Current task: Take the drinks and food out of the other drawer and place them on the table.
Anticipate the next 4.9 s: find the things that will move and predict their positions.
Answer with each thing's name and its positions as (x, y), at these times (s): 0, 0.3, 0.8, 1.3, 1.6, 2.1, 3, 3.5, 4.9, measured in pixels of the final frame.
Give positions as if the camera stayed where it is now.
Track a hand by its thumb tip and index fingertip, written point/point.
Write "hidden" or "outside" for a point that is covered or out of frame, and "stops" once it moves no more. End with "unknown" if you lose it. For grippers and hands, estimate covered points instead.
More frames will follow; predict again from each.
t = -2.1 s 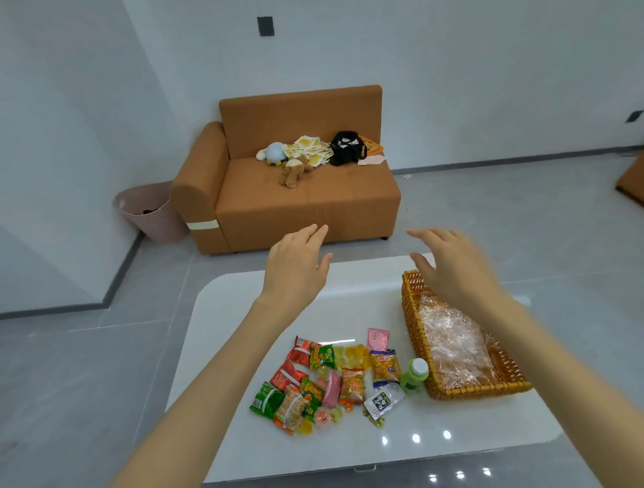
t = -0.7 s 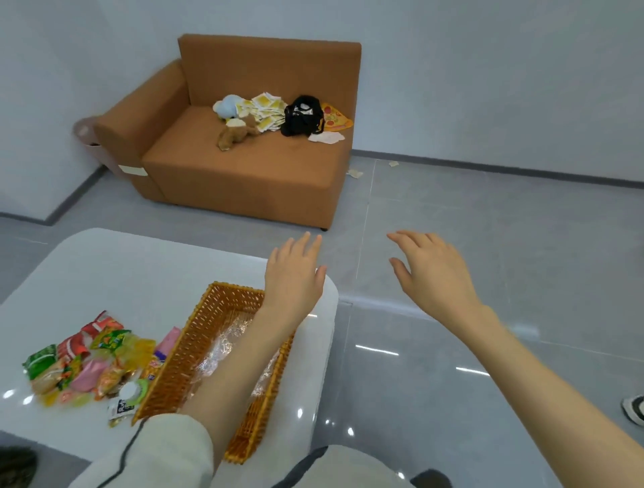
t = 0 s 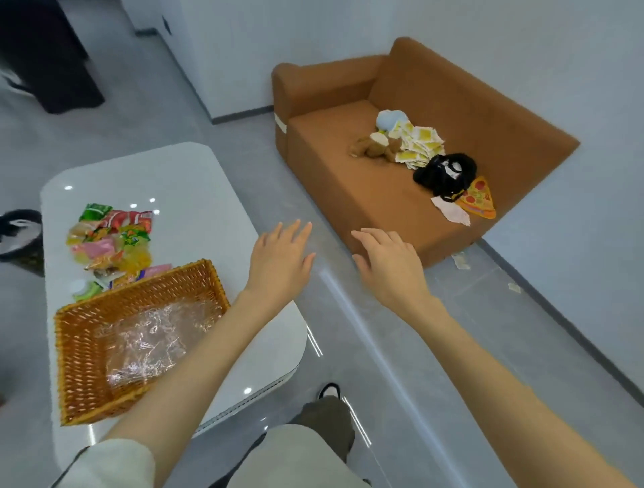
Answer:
white drawer with metal handle: hidden hidden hidden hidden hidden (251, 236) (251, 236) (248, 245) (258, 256)
left hand: (312, 249)/(305, 216) (298, 186)/(286, 165) (245, 151)/(225, 142) (227, 157)/(205, 160) (230, 175)/(210, 181) (241, 219)/(226, 223) (284, 211)/(273, 213) (275, 233)/(261, 234) (281, 233)/(270, 239)
right hand: (360, 255)/(356, 230) (334, 185)/(327, 172) (269, 140)/(256, 136) (227, 141)/(213, 146) (225, 162)/(212, 168) (234, 204)/(222, 209) (275, 200)/(266, 205) (265, 228)/(252, 234) (284, 221)/(267, 228)

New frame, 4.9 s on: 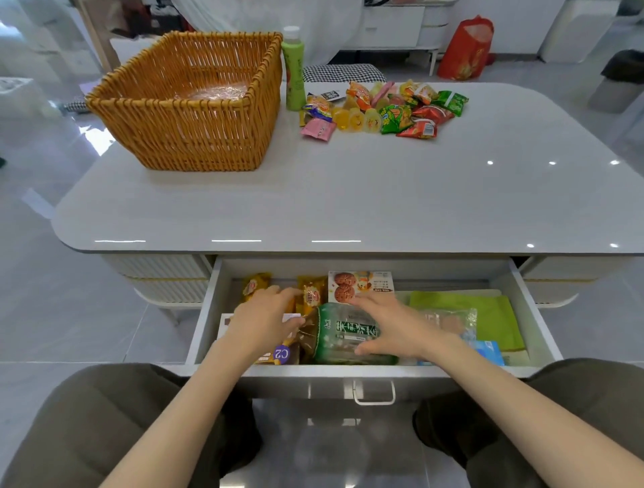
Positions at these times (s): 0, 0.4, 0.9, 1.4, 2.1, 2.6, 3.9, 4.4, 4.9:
large green tea bottle: (347, 334) (338, 331) (344, 266) (336, 176) (314, 114) stops
white C2 biscuit box: (264, 342) (264, 342) (264, 342) (264, 342) (264, 342) (264, 342) (271, 325) (310, 231) (312, 222)
yellow wrapped cake: hidden hidden (332, 341) (332, 341) (332, 341) (332, 341) (344, 339) (386, 225) (379, 205)
left hand: (306, 309)/(304, 280) (304, 330)/(310, 302) (272, 237)/(272, 214) (282, 245)/(281, 217) (264, 207)/(265, 185) (274, 244)/(277, 224) (290, 315)/(296, 300) (294, 213)/(295, 223) (281, 230)/(274, 216)
right hand: (352, 347)/(344, 292) (333, 361)/(330, 294) (324, 292)/(357, 224) (308, 183)/(369, 156) (287, 119)/(344, 103) (313, 214)/(310, 202) (348, 330)/(343, 319) (391, 229)/(387, 230) (328, 251)/(329, 214)

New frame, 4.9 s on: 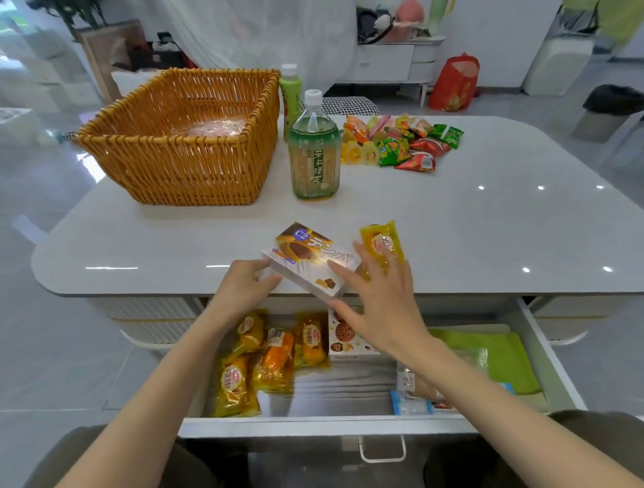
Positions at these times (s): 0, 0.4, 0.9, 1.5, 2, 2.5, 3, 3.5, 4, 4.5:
white C2 biscuit box: (311, 261) (325, 226) (337, 206) stops
yellow wrapped cake: (382, 244) (391, 219) (395, 188) stops
yellow wrapped cake: (249, 331) (249, 331) (249, 331) (249, 331) (264, 322) (278, 314) (275, 282) (332, 219) (362, 190) (362, 190)
orange wrapped cake: (276, 358) (276, 358) (276, 358) (276, 358) (284, 352) (285, 350) (280, 328) (345, 256) (379, 222) (377, 219)
white cookie box: (352, 335) (352, 335) (352, 335) (352, 335) (360, 330) (357, 344) (360, 325) (408, 250) (427, 211) (432, 209)
left hand: (278, 271)/(271, 255) (269, 266)/(271, 238) (278, 276)/(288, 254) (275, 357)/(259, 310) (288, 378)/(282, 326) (282, 362)/(295, 322) (277, 355)/(288, 298) (347, 273)/(352, 224) (373, 231)/(372, 185) (360, 226)/(350, 185)
right hand: (329, 296)/(330, 254) (345, 243)/(336, 222) (353, 243)/(345, 227) (338, 359)/(322, 318) (348, 369)/(329, 316) (350, 368)/(332, 319) (358, 357)/(340, 290) (404, 273)/(391, 237) (427, 228)/(421, 211) (419, 235)/(416, 212)

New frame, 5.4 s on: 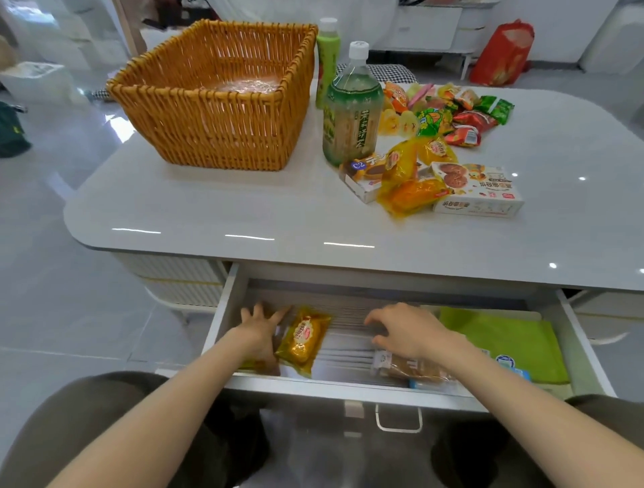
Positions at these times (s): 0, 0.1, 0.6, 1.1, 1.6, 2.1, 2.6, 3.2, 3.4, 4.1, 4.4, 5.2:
yellow wrapped cake: (304, 338) (304, 338) (318, 318) (325, 319) (359, 240) (350, 204) (323, 201) (355, 172) stops
yellow wrapped cake: (254, 362) (256, 355) (298, 356) (300, 363) (350, 263) (359, 219) (363, 220) (394, 189) (396, 190) stops
clear pack of hawthorn slices: (411, 366) (411, 366) (409, 357) (398, 346) (445, 245) (443, 231) (449, 226) (471, 189) (475, 192) (503, 190) stops
blue coconut snack sachet: (515, 373) (515, 373) (515, 373) (515, 373) (515, 373) (515, 373) (515, 373) (515, 373) (515, 373) (515, 373) (497, 370) (442, 350)
blue coconut snack sachet: (434, 382) (434, 382) (434, 382) (434, 382) (434, 382) (434, 382) (434, 382) (434, 382) (434, 382) (434, 382) (418, 370) (409, 343)
left hand: (279, 366)/(287, 302) (275, 353)/(284, 301) (335, 339)/(341, 300) (321, 351)/(349, 308) (339, 278)/(395, 219) (352, 238)/(375, 182) (344, 235)/(367, 200) (373, 199)/(396, 173) (388, 205)/(401, 171) (444, 337)/(450, 323) (418, 371)/(414, 364) (397, 346)/(390, 333)
right hand: (369, 333)/(361, 316) (373, 336)/(366, 316) (419, 381)/(403, 324) (418, 375)/(388, 313) (451, 280)/(448, 216) (431, 249)/(420, 225) (425, 256)/(417, 223) (450, 217)/(444, 188) (449, 224)/(448, 187) (486, 363)/(474, 343) (470, 373)/(465, 361) (469, 339)/(470, 291)

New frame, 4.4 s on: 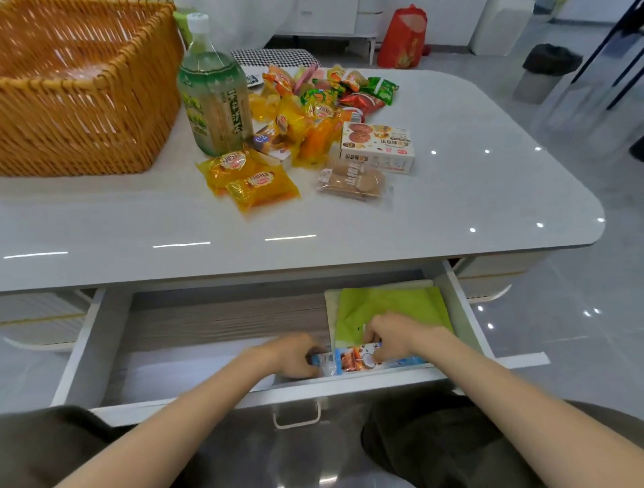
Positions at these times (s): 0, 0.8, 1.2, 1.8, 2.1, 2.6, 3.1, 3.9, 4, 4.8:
blue coconut snack sachet: (372, 357) (313, 350) (310, 337) (244, 215) (164, 164) (216, 172) (298, 217) (338, 206) (339, 203) (334, 202)
blue coconut snack sachet: (326, 363) (305, 340) (293, 327) (201, 274) (211, 255) (224, 229) (270, 201) (325, 175) (327, 171) (316, 173)
large green snack pouch: (390, 317) (388, 324) (383, 331) (319, 319) (291, 276) (415, 182) (422, 168) (414, 138) stops
left hand: (320, 367)/(319, 359) (292, 347)/(287, 334) (289, 338)/(285, 325) (222, 243)/(222, 242) (169, 191)/(174, 201) (218, 194)/(215, 200) (279, 228)/(262, 188) (329, 214)/(330, 194) (330, 207)/(333, 188) (231, 416)/(234, 292)
right hand: (370, 358)/(367, 345) (366, 323)/(366, 275) (377, 328)/(381, 308) (329, 278)/(330, 287) (360, 210)/(354, 213) (443, 213)/(448, 207) (452, 203)/(444, 211) (401, 177)/(399, 148) (401, 178)/(397, 149) (315, 425)/(287, 332)

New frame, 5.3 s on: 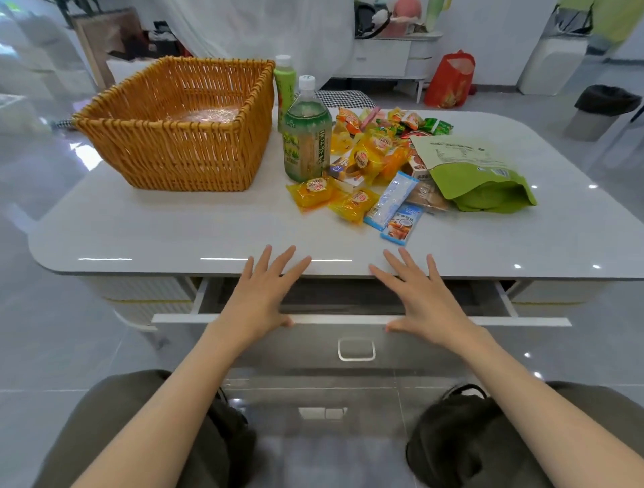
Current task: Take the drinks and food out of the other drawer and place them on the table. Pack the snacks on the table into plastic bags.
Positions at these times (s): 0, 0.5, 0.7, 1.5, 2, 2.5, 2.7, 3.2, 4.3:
white drawer with metal handle: (354, 327) (350, 301) (348, 304) (348, 304) (348, 304) (348, 304) (348, 304) hidden hidden
left hand: (295, 315)/(309, 249) (277, 284)/(310, 246) (285, 281)/(311, 243) (275, 229)/(275, 177) (250, 173)/(250, 130) outside outside outside outside
right hand: (381, 323)/(369, 259) (381, 285)/(366, 249) (376, 278)/(364, 242) (385, 228)/(372, 181) (311, 171)/(303, 140) outside outside outside outside

